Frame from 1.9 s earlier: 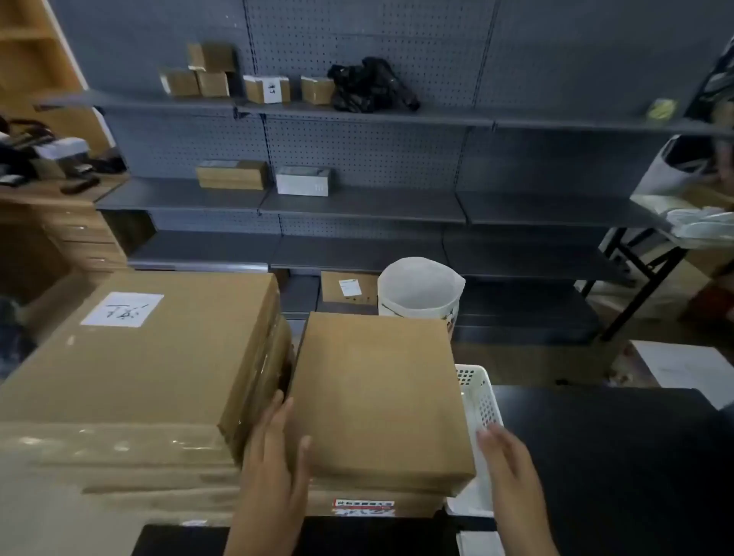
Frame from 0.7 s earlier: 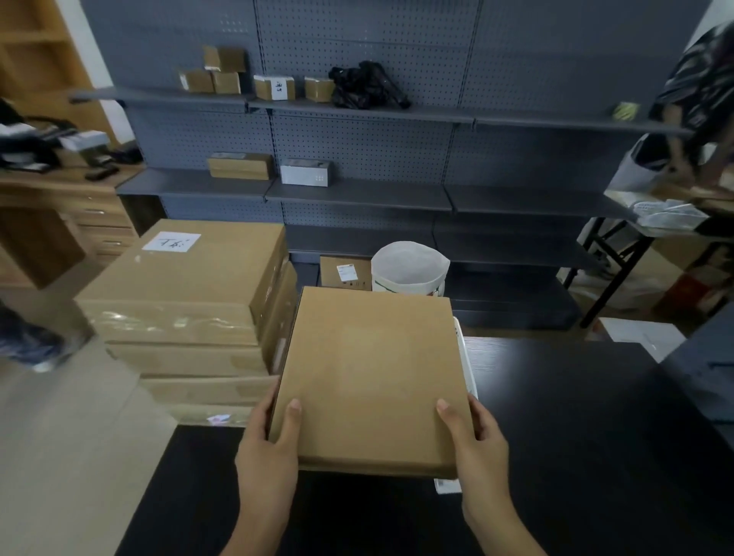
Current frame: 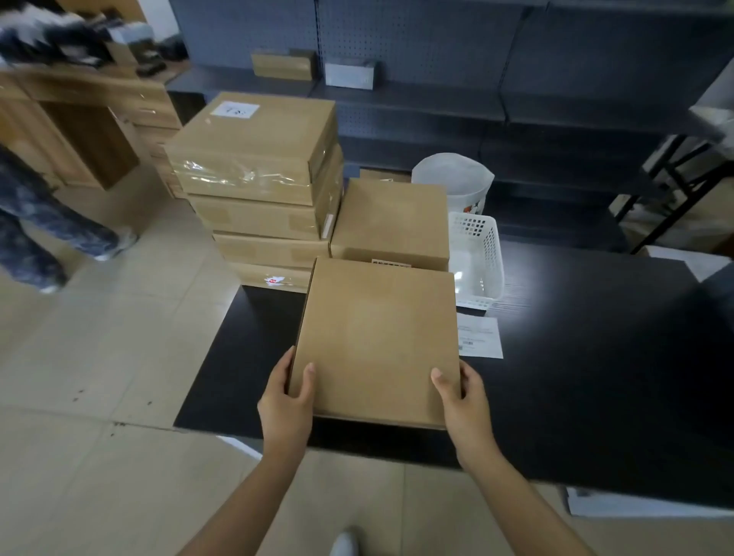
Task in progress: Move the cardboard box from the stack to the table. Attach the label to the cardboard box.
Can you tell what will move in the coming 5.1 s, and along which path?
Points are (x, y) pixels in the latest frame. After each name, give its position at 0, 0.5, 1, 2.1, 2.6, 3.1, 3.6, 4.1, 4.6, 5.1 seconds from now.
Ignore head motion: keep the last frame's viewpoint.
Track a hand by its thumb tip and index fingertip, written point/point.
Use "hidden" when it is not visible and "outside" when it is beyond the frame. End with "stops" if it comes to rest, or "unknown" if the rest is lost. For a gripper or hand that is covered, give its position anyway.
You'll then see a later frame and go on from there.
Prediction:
plain cardboard box: (378, 340) (368, 359) stops
white shipping label: (478, 336) (478, 336) (478, 336) (478, 336) (476, 338) (490, 333) (465, 311) (378, 324) (362, 321) (367, 323)
left hand: (310, 365)/(292, 348) (314, 379)/(300, 364) (316, 379)/(301, 363) (476, 321)/(467, 306) (476, 319)/(472, 307) (471, 312)/(470, 307) (493, 312)/(487, 298) (375, 326)/(385, 305) (352, 325)/(362, 291) (357, 327)/(365, 293)
right hand: (434, 369)/(449, 357) (413, 383)/(430, 378) (411, 384)/(431, 380) (504, 348)/(509, 345) (498, 349)/(501, 353) (513, 339)/(514, 340) (487, 310)/(478, 316) (381, 311)/(369, 320) (364, 316)/(351, 314) (368, 317)/(356, 318)

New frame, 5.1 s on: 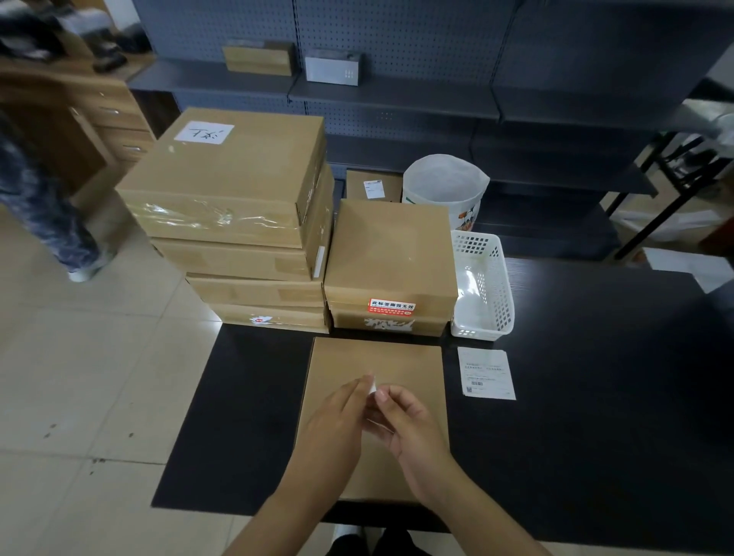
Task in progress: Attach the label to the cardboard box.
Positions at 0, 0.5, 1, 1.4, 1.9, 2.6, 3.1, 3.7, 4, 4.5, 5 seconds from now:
white shipping label: (373, 390) (379, 386) (383, 381) (380, 376) (384, 391) (349, 367) (353, 338) (373, 336) (369, 338) (359, 378) (370, 391)
glossy label backing paper: hidden hidden hidden hidden hidden (420, 387) (488, 296) (474, 294) stops
left hand: (363, 404)/(371, 360) (362, 436)/(378, 383) (369, 424)/(384, 375) (374, 398)/(384, 362) (378, 385)/(382, 384) (309, 356)/(316, 353) (328, 336)/(331, 337) (349, 333)/(353, 333) (357, 347)/(365, 343) (346, 390)/(348, 382) (344, 380)/(337, 392)
right hand: (377, 394)/(362, 394) (382, 389)/(367, 393) (384, 384)/(369, 387) (383, 382)/(366, 386) (375, 386)/(370, 396) (445, 397)/(437, 391) (503, 298)/(492, 295) (473, 335)/(466, 339) (390, 323)/(381, 343) (384, 373)/(380, 378) (395, 384)/(392, 393)

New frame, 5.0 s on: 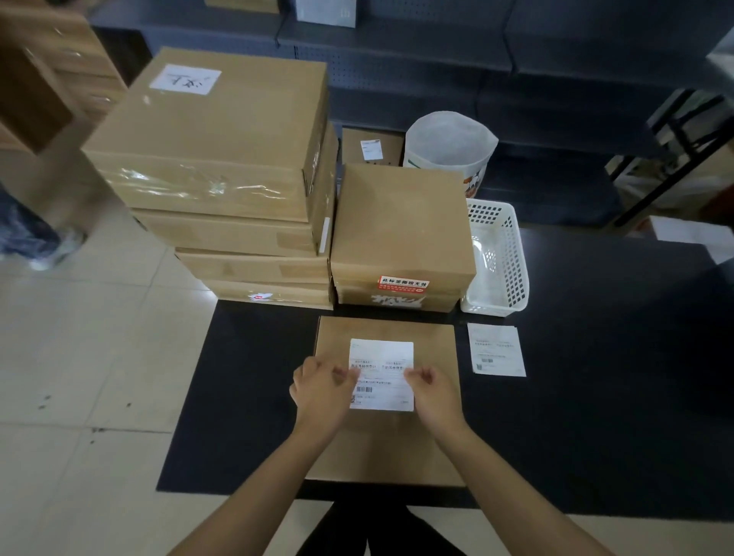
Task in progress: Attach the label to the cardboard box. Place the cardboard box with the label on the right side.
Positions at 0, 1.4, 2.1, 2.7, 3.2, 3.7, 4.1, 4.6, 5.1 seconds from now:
plain cardboard box: (385, 398) (385, 398) (385, 398) (385, 398) (385, 398) (385, 396) (387, 409) (571, 458) (645, 406)
white shipping label: (382, 375) (382, 381) (383, 385) (384, 384) (384, 384) (382, 386) (386, 397) (583, 453) (657, 394)
left hand: (355, 364)/(347, 376) (376, 388)/(367, 355) (348, 373)/(332, 345) (362, 407)/(349, 375) (360, 424)/(342, 387) (328, 408)/(312, 398) (325, 425)/(312, 414) (531, 490)/(493, 466) (614, 410)/(579, 395)
right hand: (409, 367)/(405, 377) (386, 388)/(398, 356) (403, 383)/(425, 354) (395, 411)/(417, 380) (397, 427)/(420, 392) (430, 423)/(466, 397) (438, 438)/(474, 411) (668, 515)/(694, 484) outside

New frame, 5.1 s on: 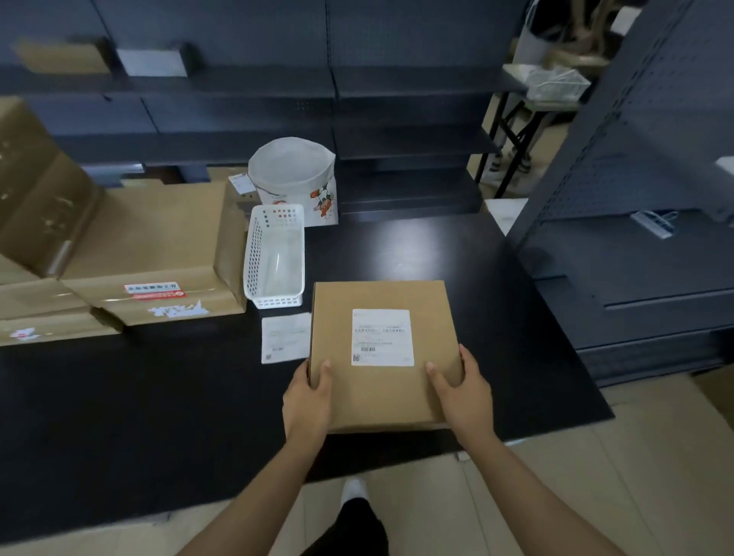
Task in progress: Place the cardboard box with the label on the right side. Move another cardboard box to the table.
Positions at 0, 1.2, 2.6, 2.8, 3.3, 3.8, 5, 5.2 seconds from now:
plain cardboard box: (385, 352) (370, 239) (376, 241) stops
cardboard box with red sticker: (155, 238) (155, 238) (155, 238) (155, 238) (155, 238) (158, 237) (163, 274) (150, 289)
white shipping label: (382, 337) (367, 229) stops
left hand: (325, 358)/(315, 355) (335, 239)/(326, 250) (214, 347)/(206, 319) (143, 364)/(135, 336) (27, 329)/(41, 305) (85, 275)/(74, 258) (66, 305)/(55, 292) (46, 332)/(36, 314)
right hand: (431, 362)/(461, 343) (401, 235)/(419, 227) (313, 332)/(307, 311) (257, 340)/(253, 317) (147, 311)/(151, 292) (185, 252)/(208, 238) (196, 289)/(223, 282) (187, 314)/(212, 306)

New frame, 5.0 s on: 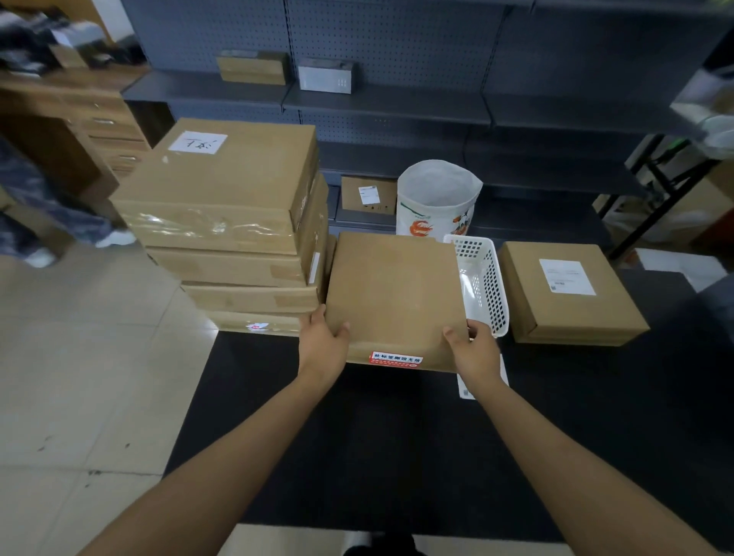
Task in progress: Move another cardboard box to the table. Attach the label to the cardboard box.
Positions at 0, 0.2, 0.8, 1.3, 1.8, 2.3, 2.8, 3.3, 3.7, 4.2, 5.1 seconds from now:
cardboard box with red sticker: (396, 298) (392, 313) (397, 406) (388, 422) stops
white shipping label: (482, 379) (482, 379) (482, 379) (482, 379) (482, 379) (482, 379) (487, 379) (492, 361) (474, 315) (366, 357) (347, 394)
left hand: (344, 321)/(325, 305) (338, 346)/(320, 325) (340, 461)/(315, 432) (334, 482)/(311, 453) (404, 421)/(405, 390) (478, 371)/(474, 353) (476, 361)/(473, 350) (474, 338)/(472, 333) (445, 325)/(450, 314) (364, 377)/(367, 352) (341, 404)/(348, 375)
right hand: (450, 324)/(463, 319) (448, 350)/(460, 343) (462, 453)/(474, 438) (445, 475)/(463, 462) (485, 451)/(490, 429) (516, 404)/(512, 387) (512, 429)/(505, 403) (515, 394)/(518, 381) (504, 320)/(498, 314) (369, 375)/(384, 360) (362, 399)/(353, 400)

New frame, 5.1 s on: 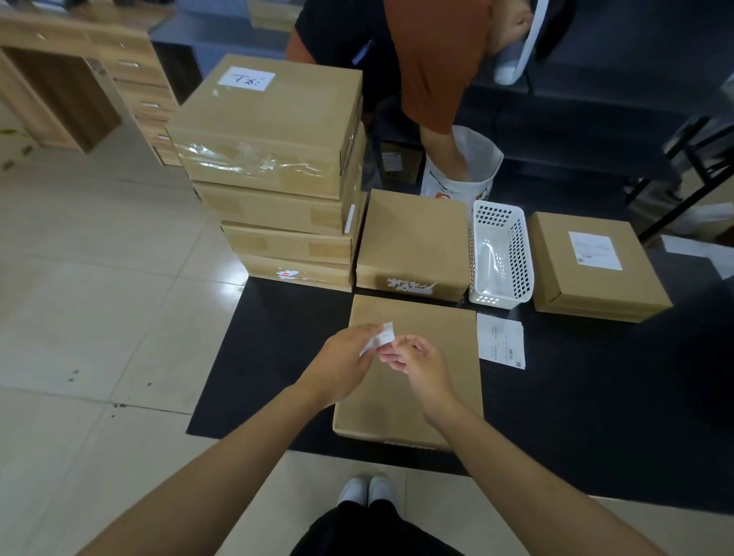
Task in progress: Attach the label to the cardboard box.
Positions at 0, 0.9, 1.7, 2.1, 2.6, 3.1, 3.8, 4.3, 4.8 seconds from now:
white shipping label: (378, 338) (399, 333) (395, 351) (395, 351) (400, 358) (401, 360) (400, 364) (403, 363) (405, 360)
left hand: (374, 344)/(381, 319) (395, 345)/(399, 335) (399, 356)/(404, 356) (404, 358)/(397, 368) (403, 352)/(402, 363) (407, 358)/(409, 364) (406, 358)/(411, 362) stops
right hand: (394, 341)/(386, 342) (404, 340)/(393, 342) (405, 357)/(397, 363) (402, 358)/(397, 365) (405, 353)/(401, 362) (409, 356)/(404, 361) (408, 358)/(404, 363) (411, 358)/(409, 366) (415, 362)/(414, 368)

